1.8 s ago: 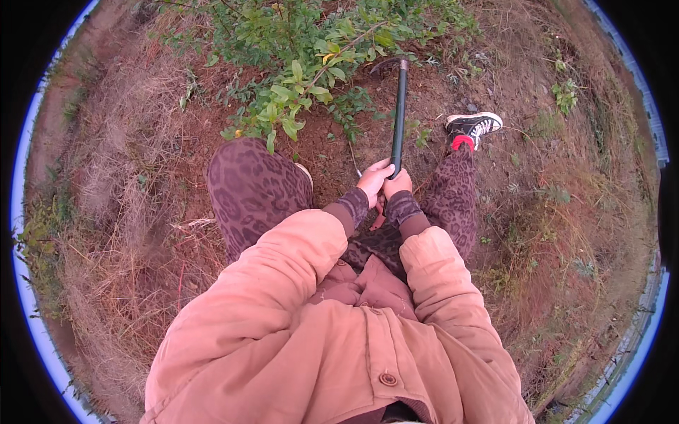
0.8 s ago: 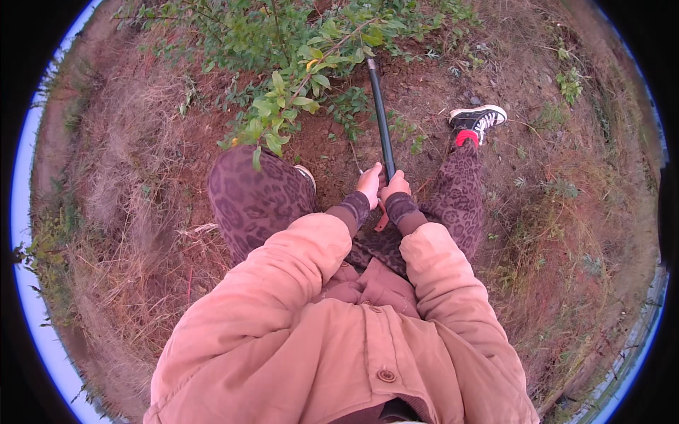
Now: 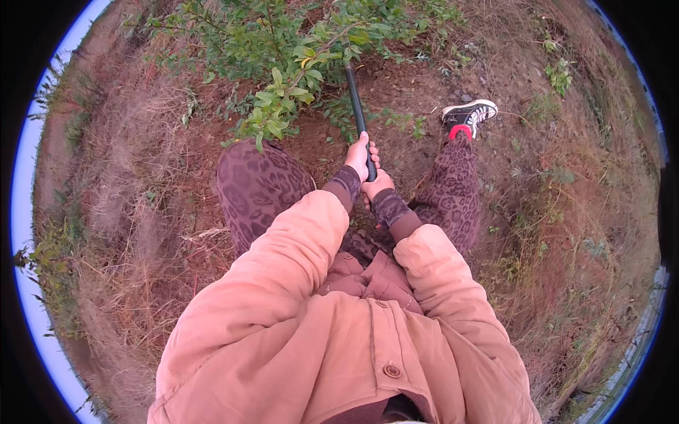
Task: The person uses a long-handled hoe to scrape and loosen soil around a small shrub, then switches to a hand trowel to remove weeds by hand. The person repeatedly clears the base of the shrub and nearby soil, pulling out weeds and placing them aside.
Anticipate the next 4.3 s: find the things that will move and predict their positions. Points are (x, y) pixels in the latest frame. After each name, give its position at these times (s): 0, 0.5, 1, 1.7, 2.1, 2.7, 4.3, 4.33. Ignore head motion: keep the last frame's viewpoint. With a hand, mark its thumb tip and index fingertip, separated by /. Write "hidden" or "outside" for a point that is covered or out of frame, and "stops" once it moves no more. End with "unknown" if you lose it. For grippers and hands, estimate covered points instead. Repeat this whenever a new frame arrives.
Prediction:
long-handled sickle hoe with dark green handle: (360, 122) (367, 121) (368, 122) (370, 119) (366, 118) (368, 117) (379, 125) (380, 124)
left hand: (365, 132)/(372, 145) (371, 133)/(377, 147) (371, 132)/(378, 146) (372, 130)/(379, 144) (371, 131)/(378, 145) (373, 129)/(380, 144) (396, 165)/(396, 166) (396, 166)/(396, 168)
right hand: (360, 186)/(364, 181) (365, 188)/(368, 185) (367, 189)/(371, 187) (366, 188)/(371, 185) (365, 188)/(368, 185) (369, 186)/(372, 184) (382, 186)/(386, 183) (383, 187)/(386, 184)

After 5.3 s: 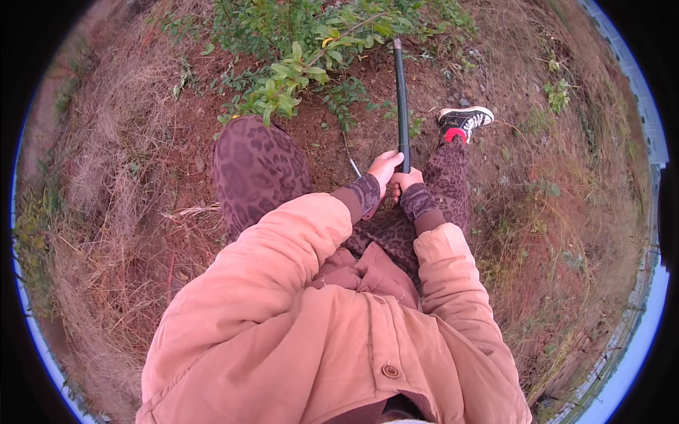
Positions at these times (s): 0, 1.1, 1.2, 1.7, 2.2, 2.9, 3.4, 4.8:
long-handled sickle hoe with dark green handle: (403, 114) (398, 116) (399, 112) (412, 116) (415, 150) (417, 146) (393, 131) (300, 126)
left hand: (400, 156)/(406, 159) (372, 150)/(382, 156) (372, 150)/(381, 155) (373, 154)/(382, 159) (377, 156)/(387, 161) (383, 162)/(390, 169) (377, 153)/(382, 164) (250, 162)/(250, 155)
right hand: (390, 177)/(394, 178) (388, 183)/(395, 182) (388, 172)/(394, 171) (396, 182)/(401, 184) (408, 236)/(417, 233) (401, 213)/(408, 211) (378, 153)/(380, 160) (302, 116)/(298, 118)

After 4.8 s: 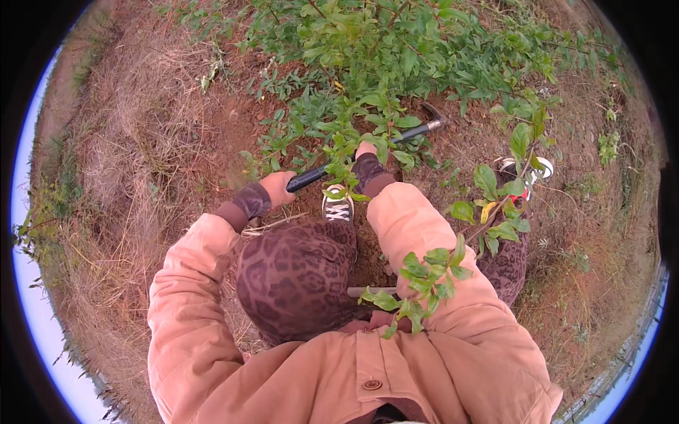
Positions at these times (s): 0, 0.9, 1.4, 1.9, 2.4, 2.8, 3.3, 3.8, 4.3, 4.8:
long-handled sickle hoe with dark green handle: (355, 155) (370, 164) (340, 166) (356, 178) (358, 182) (416, 166) (479, 189) (445, 166) (442, 174) (445, 166)
left hand: (294, 194)/(295, 185) (304, 209)/(301, 194) (275, 214)/(271, 198) (290, 222)/(292, 208) (302, 229)/(306, 212) (353, 205)/(354, 191) (403, 205)/(414, 194) (345, 191)/(358, 192) stops
right hand: (357, 140)/(352, 141) (370, 144)/(370, 149) (340, 157)/(343, 159) (355, 160)/(358, 166) (364, 163)/(362, 161) (417, 148)/(416, 155) (465, 196)/(466, 193) (430, 182)/(438, 184) (425, 195)/(431, 185) (432, 192)/(437, 180)

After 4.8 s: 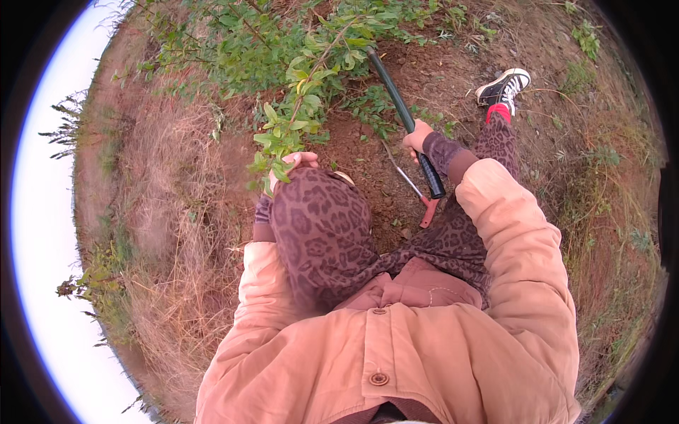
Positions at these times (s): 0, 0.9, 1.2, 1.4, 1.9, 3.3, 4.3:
long-handled sickle hoe with dark green handle: (405, 117) (403, 123) (404, 126) (413, 127) (389, 123) (401, 133) (415, 120)
left hand: (298, 153)/(313, 156) (287, 157)/(299, 159) (261, 177)/(271, 175) (340, 192)/(345, 176) (412, 166)/(413, 171) (421, 185)/(416, 182) (437, 178)/(432, 180)
right hand: (402, 142)/(407, 132) (406, 153)/(409, 149) (407, 152)/(412, 149) (411, 164)/(417, 163) (379, 139)/(386, 143) (385, 143)/(391, 145) (397, 139)/(402, 139)

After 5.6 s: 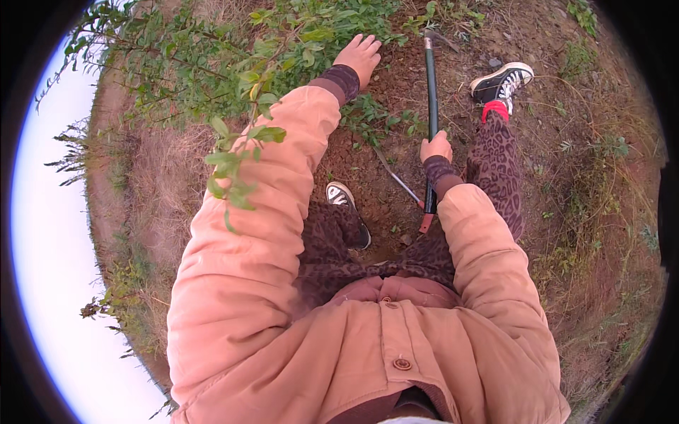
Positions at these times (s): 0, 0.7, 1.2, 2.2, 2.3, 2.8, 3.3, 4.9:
long-handled sickle hoe with dark green handle: (433, 114) (433, 97) stops
left hand: (364, 69)/(377, 53) (297, 64)/(298, 57) (292, 76)/(288, 73) (282, 109)/(278, 101) (279, 111)/(278, 106) (281, 120)/(279, 115) (286, 123)/(283, 121) (306, 97)/(302, 95)
right hand: (428, 140)/(438, 140) (392, 120)/(396, 111) (391, 128)/(395, 121) (351, 85)/(347, 83) (350, 86)/(346, 84) (349, 88)/(345, 86) (350, 88)/(345, 87) (493, 9)/(488, 0)

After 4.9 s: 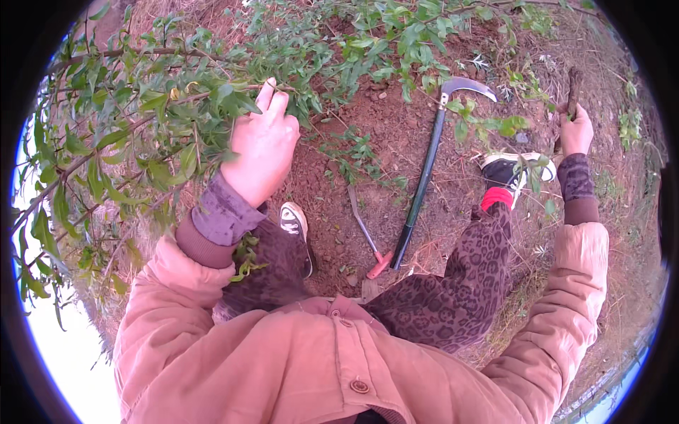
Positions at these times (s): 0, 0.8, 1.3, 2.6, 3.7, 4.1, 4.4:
long-handled sickle hoe with dark green handle: (428, 170) (428, 170) (422, 163) (380, 186) (374, 175) (390, 174) (368, 185)
short brown woody stick: (572, 104) (596, 198) (596, 198) hidden hidden hidden hidden
left hand: (287, 136)/(282, 133) (336, 254)/(342, 241) (325, 263)/(340, 248) (338, 301)/(342, 300) (348, 308)/(343, 301) stops
right hand: (567, 105)/(568, 93) (425, 194)/(424, 192) (406, 203)/(412, 201) (373, 234)/(380, 225) (375, 220)/(382, 213) (372, 219)/(380, 214) (358, 228)/(365, 223)

